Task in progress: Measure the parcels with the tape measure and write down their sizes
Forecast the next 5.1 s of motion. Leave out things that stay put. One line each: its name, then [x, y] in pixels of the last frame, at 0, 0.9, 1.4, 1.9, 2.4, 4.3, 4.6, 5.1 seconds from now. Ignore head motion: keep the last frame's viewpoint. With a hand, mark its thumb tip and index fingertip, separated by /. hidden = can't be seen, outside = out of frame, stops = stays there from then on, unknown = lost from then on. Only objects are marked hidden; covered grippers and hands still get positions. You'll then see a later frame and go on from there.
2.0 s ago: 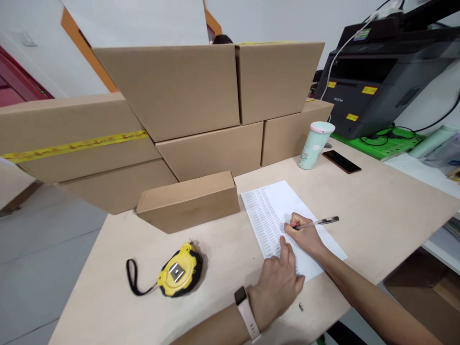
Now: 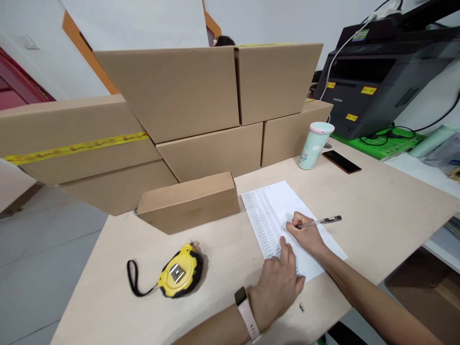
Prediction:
yellow and black tape measure: [181, 272] [181, 272] [181, 272] [181, 272] [181, 272] [174, 267] [106, 295] [102, 293]
black and clear pen: [319, 222] [319, 222] [319, 221] [327, 229] [282, 259] stops
left hand: [301, 277]/[290, 245] [301, 277]/[290, 245] [301, 277]/[290, 246] [303, 277]/[290, 246] [240, 294]/[236, 261] [119, 324]/[164, 275] [52, 314]/[96, 303] [49, 307]/[85, 300]
right hand: [288, 224]/[298, 229] [288, 224]/[298, 228] [290, 224]/[299, 228] [290, 216]/[296, 221] [298, 220]/[290, 210] [231, 242]/[237, 243] [250, 217]/[257, 217] [241, 222]/[249, 228]

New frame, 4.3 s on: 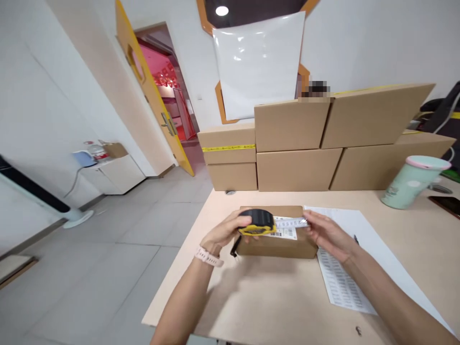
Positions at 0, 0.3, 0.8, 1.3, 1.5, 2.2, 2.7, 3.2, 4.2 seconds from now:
yellow and black tape measure: [257, 222] [220, 222] [215, 221] [215, 219] [214, 218] [214, 218] [214, 219] [229, 225] [280, 279]
left hand: [250, 219]/[260, 217] [216, 211]/[223, 219] [211, 209]/[215, 217] [206, 205]/[212, 213] [206, 206]/[213, 213] [206, 205]/[213, 214] [206, 206]/[215, 216] [216, 218]/[228, 217] [268, 289]/[281, 252]
right hand: [305, 214]/[307, 219] [316, 214]/[321, 218] [307, 217]/[311, 225] [305, 220]/[309, 230] [305, 220]/[309, 231] [306, 221]/[310, 231] [305, 221]/[310, 232] [336, 203]/[342, 197] [270, 202]/[271, 205]

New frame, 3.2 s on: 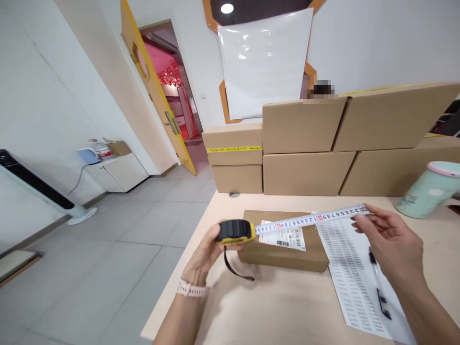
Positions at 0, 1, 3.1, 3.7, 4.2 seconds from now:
yellow and black tape measure: [235, 232] [290, 293] [293, 291] [292, 291] [292, 296]
left hand: [222, 226]/[234, 224] [282, 312]/[293, 266] [293, 325]/[297, 267] [288, 321]/[296, 265] unknown
right hand: [356, 213]/[361, 206] [278, 208]/[279, 211] [280, 210]/[282, 215] stops

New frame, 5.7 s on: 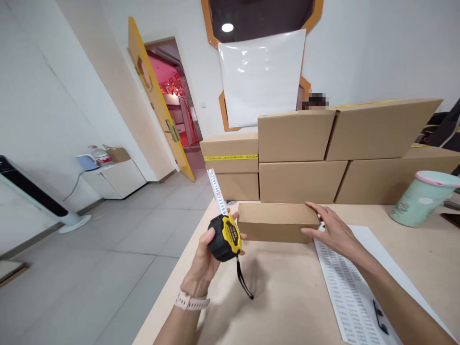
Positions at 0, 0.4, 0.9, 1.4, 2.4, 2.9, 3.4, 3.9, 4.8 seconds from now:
yellow and black tape measure: [224, 238] [268, 281] [278, 265] [287, 277] [288, 277] [289, 277] [306, 301] [281, 282] [266, 269]
black and clear pen: [379, 315] [379, 315] [379, 315] [379, 315] [379, 315] [379, 315] [379, 315] [370, 288] [403, 275]
left hand: [214, 229]/[228, 212] [252, 246]/[280, 247] [269, 232]/[293, 244] [276, 242]/[297, 255] [276, 244]/[298, 258] [287, 255]/[297, 255] outside/[290, 241] [279, 300]/[287, 254] [388, 336]/[378, 312]
right hand: [305, 228]/[307, 204] [309, 192]/[299, 190] [285, 191]/[277, 196] [284, 195]/[279, 205] [284, 197]/[283, 209] [287, 193]/[283, 199] [319, 277]/[305, 261] [364, 280]/[361, 270] [383, 251]/[371, 257]

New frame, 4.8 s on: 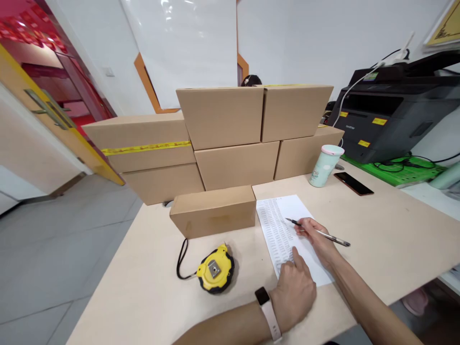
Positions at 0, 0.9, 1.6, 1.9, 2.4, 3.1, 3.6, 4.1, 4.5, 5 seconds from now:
left hand: [311, 281]/[305, 265] [313, 283]/[302, 256] stops
right hand: [306, 217]/[299, 224] [295, 232]/[306, 239] [294, 232]/[304, 238] [295, 233]/[305, 238] stops

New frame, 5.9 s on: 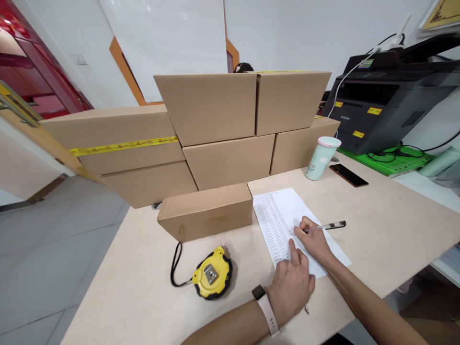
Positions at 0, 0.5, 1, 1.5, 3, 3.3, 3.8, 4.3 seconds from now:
yellow and black tape measure: [213, 273] [213, 273] [216, 278] [169, 295] [127, 280] [126, 284] [124, 293] [126, 295]
small cardboard parcel with shipping label: [208, 212] [208, 212] [208, 212] [211, 220] [222, 258] stops
black and clear pen: [325, 226] [311, 247] [309, 308] stops
left hand: [312, 276]/[300, 252] [315, 283]/[302, 254] [220, 315]/[209, 256] outside/[182, 275] [100, 275]/[126, 286] [100, 278]/[131, 275] [89, 296]/[123, 294] [96, 290]/[134, 286]
right hand: [297, 228]/[306, 233] [300, 225]/[294, 222] [295, 224]/[297, 207] [222, 209]/[221, 190] [260, 208]/[266, 211] [254, 214]/[258, 218] [251, 220]/[254, 222] [250, 219]/[253, 222]

